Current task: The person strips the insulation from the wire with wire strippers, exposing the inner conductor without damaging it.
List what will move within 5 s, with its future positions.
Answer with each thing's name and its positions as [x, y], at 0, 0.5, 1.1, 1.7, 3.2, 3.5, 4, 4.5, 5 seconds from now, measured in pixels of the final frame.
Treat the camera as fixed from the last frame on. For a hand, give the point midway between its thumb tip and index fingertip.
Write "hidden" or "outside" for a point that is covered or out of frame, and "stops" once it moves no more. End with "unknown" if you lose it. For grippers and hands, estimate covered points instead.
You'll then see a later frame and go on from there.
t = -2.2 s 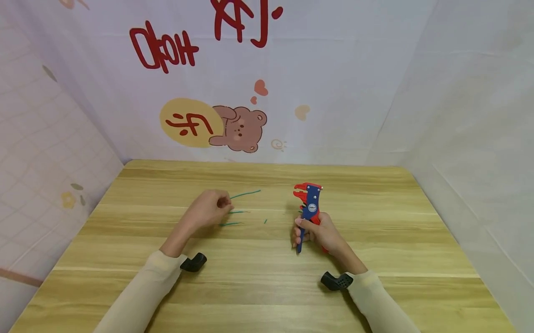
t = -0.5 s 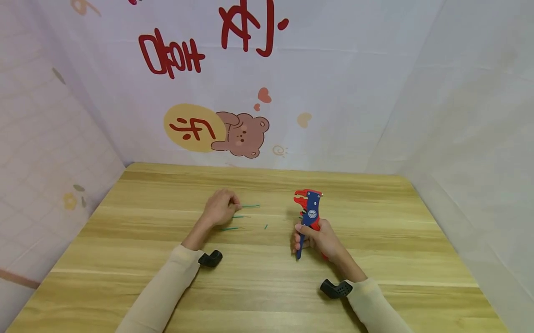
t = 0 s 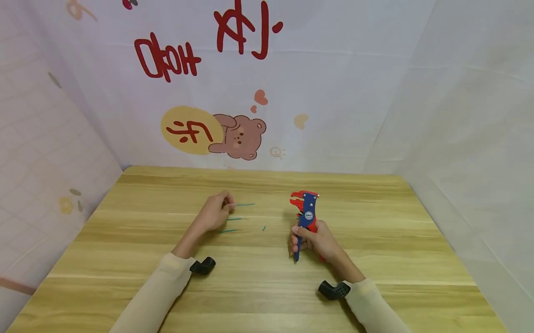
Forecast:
red and blue wire stripper: [308, 216] [304, 220] [299, 222] [296, 225] stops
thin green insulated wire: [234, 205] [242, 205] [250, 207] [258, 208] [261, 215] stops
left hand: [232, 207] [240, 208] [249, 209] [252, 211] [259, 218] stops
right hand: [293, 230] [290, 237] [286, 239] [287, 243] [282, 247] stops

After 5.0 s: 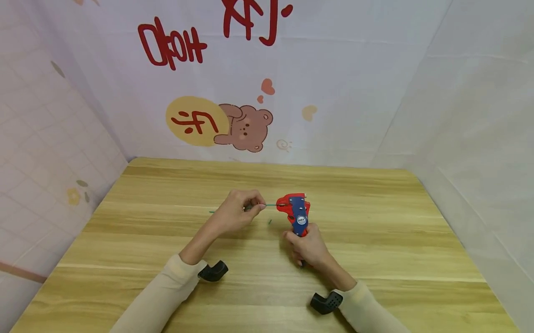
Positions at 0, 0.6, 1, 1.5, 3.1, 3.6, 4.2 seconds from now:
red and blue wire stripper: [301, 221] [301, 221] [300, 221] [299, 222] [314, 218] [313, 217] [308, 223]
thin green insulated wire: [266, 205] [265, 205] [264, 207] [262, 207] [200, 193] [219, 195] [222, 200]
left hand: [264, 210] [263, 210] [260, 210] [258, 210] [201, 197] [220, 199] [221, 203]
right hand: [285, 241] [284, 239] [286, 241] [286, 242] [297, 232] [295, 229] [300, 240]

